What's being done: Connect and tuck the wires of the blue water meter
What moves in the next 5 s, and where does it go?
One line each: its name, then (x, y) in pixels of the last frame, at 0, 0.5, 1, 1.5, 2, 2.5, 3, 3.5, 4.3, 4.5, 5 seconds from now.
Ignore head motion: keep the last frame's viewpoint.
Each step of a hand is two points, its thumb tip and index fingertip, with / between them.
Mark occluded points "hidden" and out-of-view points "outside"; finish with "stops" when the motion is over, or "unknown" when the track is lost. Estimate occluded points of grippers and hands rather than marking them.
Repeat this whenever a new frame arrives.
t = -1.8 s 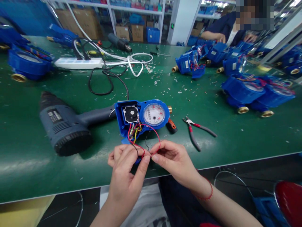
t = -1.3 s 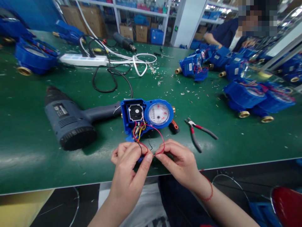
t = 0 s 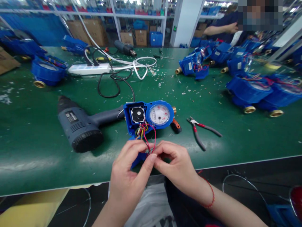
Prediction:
red wire: (151, 151) (142, 149) (144, 149) (143, 150) (141, 149) (159, 142) (159, 141) (157, 145) (155, 148) stops
left hand: (151, 153)/(153, 150) (141, 145)/(139, 145) (144, 146)/(141, 148) (144, 148)/(142, 151) (141, 144)/(137, 146) (154, 151)/(155, 149) (147, 152)/(151, 151) (151, 147)/(155, 149) (151, 150)/(156, 157) stops
right hand: (150, 156)/(153, 162) (150, 155)/(151, 162) (146, 152)/(147, 157) (149, 154)/(150, 159) (148, 154)/(147, 158) (161, 138)/(161, 142) (160, 141)/(161, 142) (160, 143)/(160, 146) (155, 148)/(155, 151) (155, 149)/(157, 152) (168, 140)/(169, 145)

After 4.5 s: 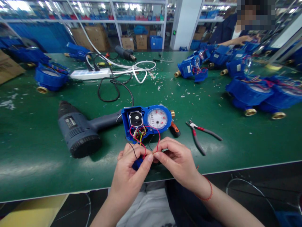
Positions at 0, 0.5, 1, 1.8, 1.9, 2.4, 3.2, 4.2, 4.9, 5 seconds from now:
right hand: (152, 155)/(155, 158) (166, 146)/(166, 151) (155, 152)/(158, 158) (153, 148)/(156, 152) (155, 145)/(158, 150) (154, 151)/(156, 157) (153, 155)/(155, 157) (156, 155)/(154, 158) (154, 156)/(153, 158) (153, 156)/(153, 158)

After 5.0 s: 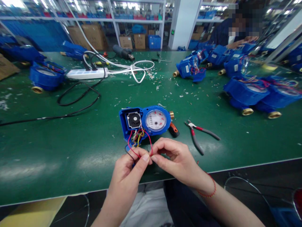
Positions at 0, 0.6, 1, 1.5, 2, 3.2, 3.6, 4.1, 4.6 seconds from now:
red wire: (151, 155) (151, 156) (151, 156) (151, 154) (150, 151) (149, 151) (150, 151) (145, 152) (144, 155)
left hand: (149, 154)/(151, 163) (150, 155)/(152, 166) (150, 155)/(151, 166) (148, 154)/(151, 165) (147, 156)/(150, 158) (146, 153)/(147, 157) (148, 153)/(148, 158) (145, 149)/(143, 151) (142, 151)/(141, 154)
right hand: (152, 156)/(152, 159) (154, 156)/(154, 160) (154, 152)/(153, 159) (152, 154)/(151, 156) (148, 151)/(153, 157) (151, 153)/(150, 158) (150, 151)/(148, 155) (147, 157)/(147, 163) (148, 156)/(146, 161)

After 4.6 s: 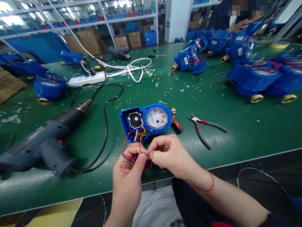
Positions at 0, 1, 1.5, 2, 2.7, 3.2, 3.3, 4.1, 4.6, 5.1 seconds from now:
red wire: (147, 155) (148, 153) (151, 155) (157, 154) (153, 157) (155, 155) (156, 155) (155, 158) (149, 154) (153, 148)
left hand: (145, 151)/(145, 154) (137, 151)/(141, 147) (129, 153)/(129, 151) (151, 157)/(155, 155) (149, 157)/(151, 157) (149, 158)/(151, 158) (148, 158)/(151, 159) (144, 158)/(148, 157) (137, 157)/(142, 159) (143, 158)/(144, 160)
right hand: (151, 155)/(150, 161) (151, 150)/(152, 155) (160, 138)/(160, 139) (161, 139)/(163, 127) (154, 160)/(154, 163) (156, 146)/(158, 153) (162, 140)/(161, 148) (161, 142)/(161, 152) (149, 159)/(147, 163) (150, 150)/(151, 157)

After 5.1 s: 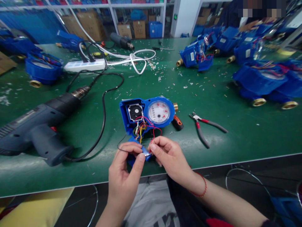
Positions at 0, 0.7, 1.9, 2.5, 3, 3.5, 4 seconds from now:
red wire: (151, 143) (156, 145) (155, 143) (156, 138) (157, 136) (156, 139) (156, 140)
left hand: (141, 152)/(142, 153) (150, 152)/(152, 152) (148, 156)/(150, 153) (148, 154)/(148, 150) (147, 155)/(147, 151) (141, 158)/(146, 156) (141, 159)/(146, 156)
right hand: (149, 144)/(149, 151) (157, 136)/(158, 142) (158, 145)/(157, 151) (156, 141)/(159, 147) (163, 130)/(166, 134) (165, 129)/(167, 139) (148, 148)/(151, 153)

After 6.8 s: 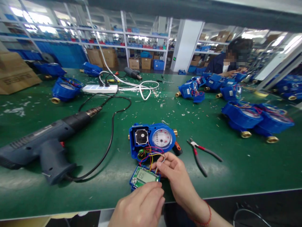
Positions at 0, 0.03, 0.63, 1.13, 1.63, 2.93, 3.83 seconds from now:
blue water meter: (152, 139) (152, 139) (152, 139) (153, 139) (151, 138) (148, 144) (148, 144)
blue display module with green circuit board: (144, 179) (145, 179) (140, 182) (137, 181) (139, 183) (142, 193) (131, 188)
left hand: (157, 197)/(163, 191) (156, 196)/(163, 192) (146, 191)/(125, 165) (140, 185)/(135, 170) (144, 187)/(135, 172) (146, 194)/(140, 178) (135, 187)/(130, 174)
right hand: (154, 161)/(158, 163) (154, 161)/(160, 163) (155, 165)/(161, 166) (160, 166)/(161, 160) (169, 140)/(167, 140) (161, 179)/(156, 177) (167, 185)/(163, 171)

